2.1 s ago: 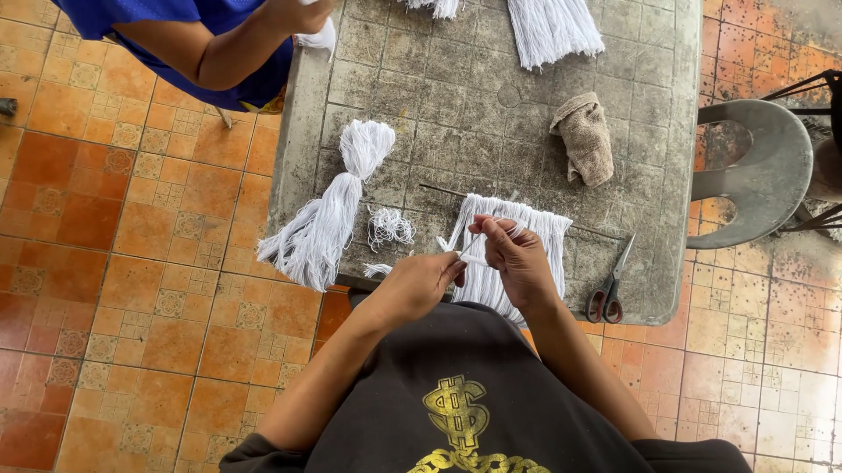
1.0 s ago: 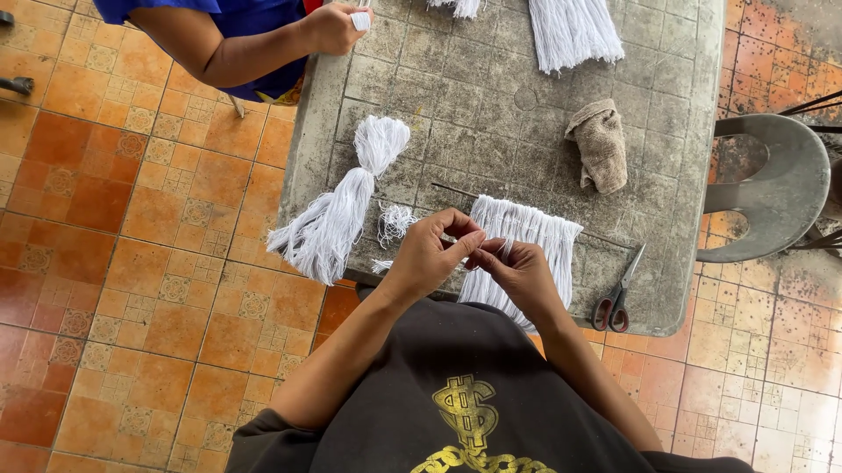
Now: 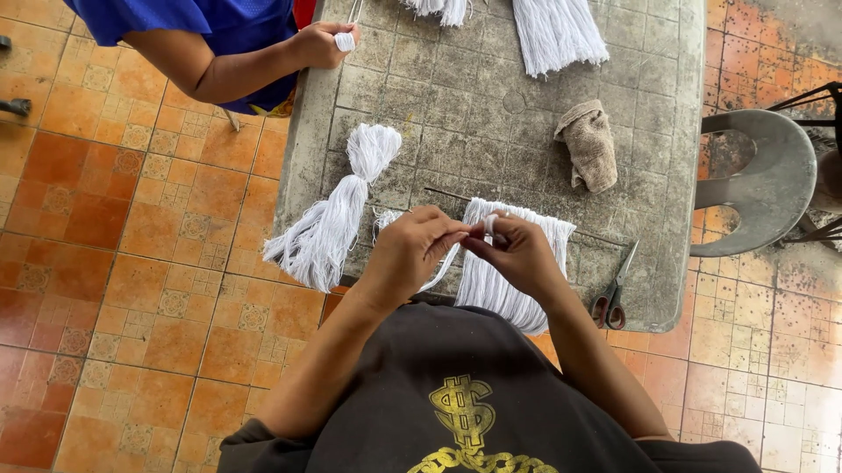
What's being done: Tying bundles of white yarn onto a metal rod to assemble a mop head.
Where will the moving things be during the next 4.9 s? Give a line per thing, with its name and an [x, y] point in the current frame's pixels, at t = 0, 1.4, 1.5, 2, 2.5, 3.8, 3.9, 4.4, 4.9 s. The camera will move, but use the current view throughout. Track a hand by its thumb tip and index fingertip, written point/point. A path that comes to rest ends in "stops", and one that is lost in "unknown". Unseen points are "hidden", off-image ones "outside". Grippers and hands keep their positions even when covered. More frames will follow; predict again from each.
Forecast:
small bunch of white yarn strands: [488, 229] [505, 225] [501, 230] [495, 233] [505, 237] [516, 248] [551, 249] [514, 243] [479, 219]
tangle of white yarn scraps: [384, 219] [384, 219] [384, 219] [384, 219] [384, 219] [384, 219] [384, 219] [426, 215] [437, 230]
left hand: [465, 231]/[468, 231] [474, 230]/[473, 233] [477, 231]/[473, 232] [478, 235]/[480, 233] [447, 217]/[450, 224] [453, 260]/[449, 265] [428, 253]/[426, 257] [429, 228]/[427, 230] [443, 239]/[439, 237]
right hand: [463, 245]/[466, 237] [478, 237]/[487, 234] [480, 240]/[484, 240] [495, 230]/[488, 239] [490, 239]/[488, 246] [567, 212]/[554, 224] [643, 210]/[633, 229] [512, 231]/[503, 233] [468, 219]/[470, 220]

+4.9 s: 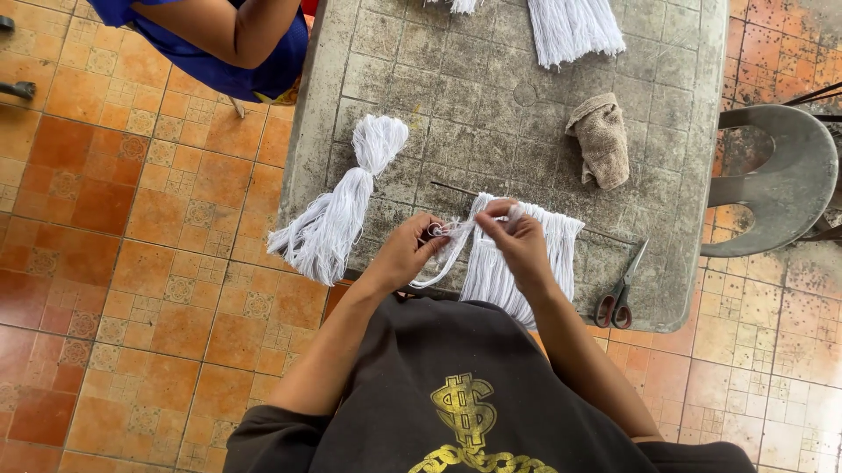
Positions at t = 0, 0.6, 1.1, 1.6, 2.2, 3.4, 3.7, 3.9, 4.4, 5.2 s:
small bunch of white yarn strands: [487, 217] [692, 256] [559, 236] [563, 247] [526, 240] [487, 248] [483, 251] [482, 252] [504, 265] [506, 250]
tangle of white yarn scraps: [445, 234] [409, 221] stops
left hand: [450, 237]/[445, 234] [401, 225]/[398, 220] [516, 227]/[539, 206] [462, 221]/[482, 216] [441, 215]/[442, 206] [481, 245]/[473, 261] [476, 257]/[462, 271] [477, 254]/[461, 271] [462, 262]/[454, 288] [492, 253]/[473, 293]
right hand: [476, 218]/[477, 218] outside [550, 227]/[548, 230] [540, 267]/[546, 246] [505, 227]/[498, 233] [487, 239]/[478, 251] [479, 241]/[471, 237] [484, 241]/[471, 238] [540, 218]/[526, 211] [498, 246]/[483, 244]

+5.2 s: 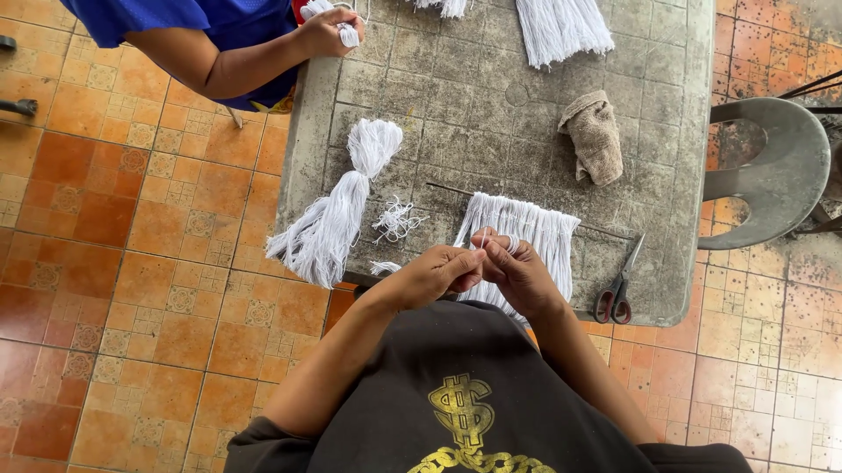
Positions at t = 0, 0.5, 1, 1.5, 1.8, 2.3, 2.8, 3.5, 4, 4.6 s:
small bunch of white yarn strands: [497, 246] [496, 247] [491, 246] [581, 220] [613, 224] [548, 226] [497, 205] [510, 220] [510, 226] [506, 226]
left hand: [483, 249]/[465, 289] [476, 261]/[447, 288] [476, 261]/[450, 288] [400, 207]/[416, 194] [407, 214]/[410, 202] [408, 194]/[409, 192] [448, 242]/[449, 240] [465, 233]/[467, 232] [483, 234]/[474, 229] [477, 228]/[469, 231]
right hand: [489, 242]/[475, 241] [482, 244]/[466, 243] [486, 242]/[473, 245] [638, 192]/[629, 190] [669, 196]/[662, 196] [534, 248]/[536, 234] [451, 210]/[450, 203] [485, 225]/[487, 221] [483, 226]/[487, 217] [487, 226]/[487, 226]

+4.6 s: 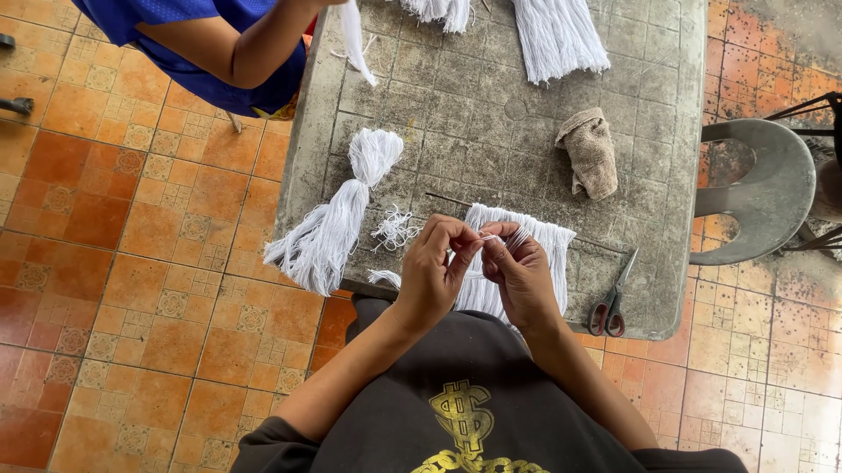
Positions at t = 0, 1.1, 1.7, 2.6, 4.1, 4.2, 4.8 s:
small bunch of white yarn strands: [507, 239] [495, 245] [501, 244] [509, 248] [582, 284] [665, 308] [704, 325]
left hand: [479, 241]/[470, 243] [449, 224]/[434, 224] [458, 240]/[462, 240] [496, 265]/[484, 255] [394, 226]/[398, 220] [391, 227]/[393, 221] [409, 223]/[417, 203]
right hand: [487, 239]/[486, 238] [481, 244]/[475, 251] [462, 258]/[466, 258] [538, 233]/[497, 207] [670, 291]/[696, 300] [826, 339]/[820, 330] [814, 350]/[817, 332]

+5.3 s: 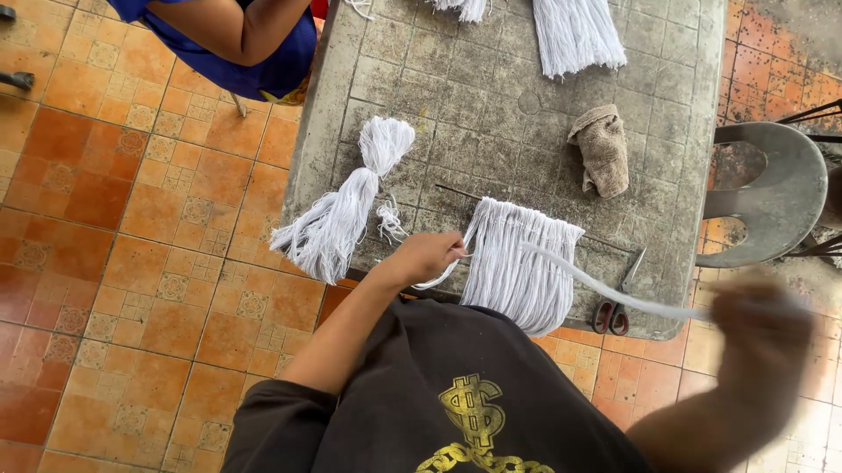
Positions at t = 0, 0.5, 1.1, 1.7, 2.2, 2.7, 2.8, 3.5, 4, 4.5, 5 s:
small bunch of white yarn strands: [631, 301] [538, 256] [555, 230] [514, 264] [508, 280] [520, 278] [568, 259] [540, 252] [535, 255] [531, 262] [524, 260]
tangle of white yarn scraps: [389, 221] [449, 265] [410, 234] stops
left hand: [464, 251]/[456, 258] [453, 226]/[455, 241] [455, 229]/[458, 234] [430, 187]/[446, 195] [396, 155]/[417, 152] [380, 143]/[396, 135] [374, 143]/[386, 132] [518, 259]/[520, 254] [498, 238]/[502, 260] [498, 246]/[502, 272] [498, 247]/[504, 279]
right hand: [706, 301]/[716, 295] [557, 242]/[547, 247] [536, 230]/[525, 239] [499, 263]/[494, 274] [504, 274]/[501, 284] [513, 270]/[513, 276] [540, 252]/[541, 251] [524, 250]/[513, 239] [522, 250]/[509, 247] [511, 258]/[502, 252] [503, 251]/[489, 243]

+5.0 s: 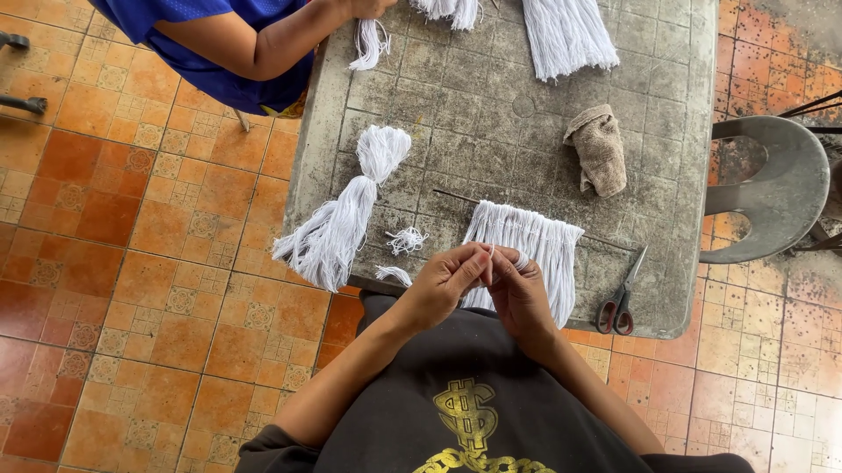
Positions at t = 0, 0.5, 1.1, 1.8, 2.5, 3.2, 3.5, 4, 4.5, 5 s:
small bunch of white yarn strands: [514, 260] [509, 260] [550, 242] [600, 215] [591, 232] [489, 218] [491, 211] [498, 231] [521, 232] [501, 235]
left hand: [486, 249]/[493, 279] [480, 249]/[481, 274] [440, 229]/[452, 217] [382, 210]/[384, 208] [445, 219]/[443, 220] [456, 235]/[445, 207] [448, 261]/[454, 267] [459, 237]/[465, 230] [483, 262]/[471, 262] [472, 237]/[477, 235]
right hand: [495, 252]/[482, 245] [489, 250]/[476, 241] [568, 218]/[555, 216] [662, 209]/[655, 209] [564, 235]/[554, 227] [465, 227]/[462, 222] [462, 221]/[455, 217] [470, 244]/[472, 235] [483, 228]/[486, 221] [480, 244]/[483, 245]

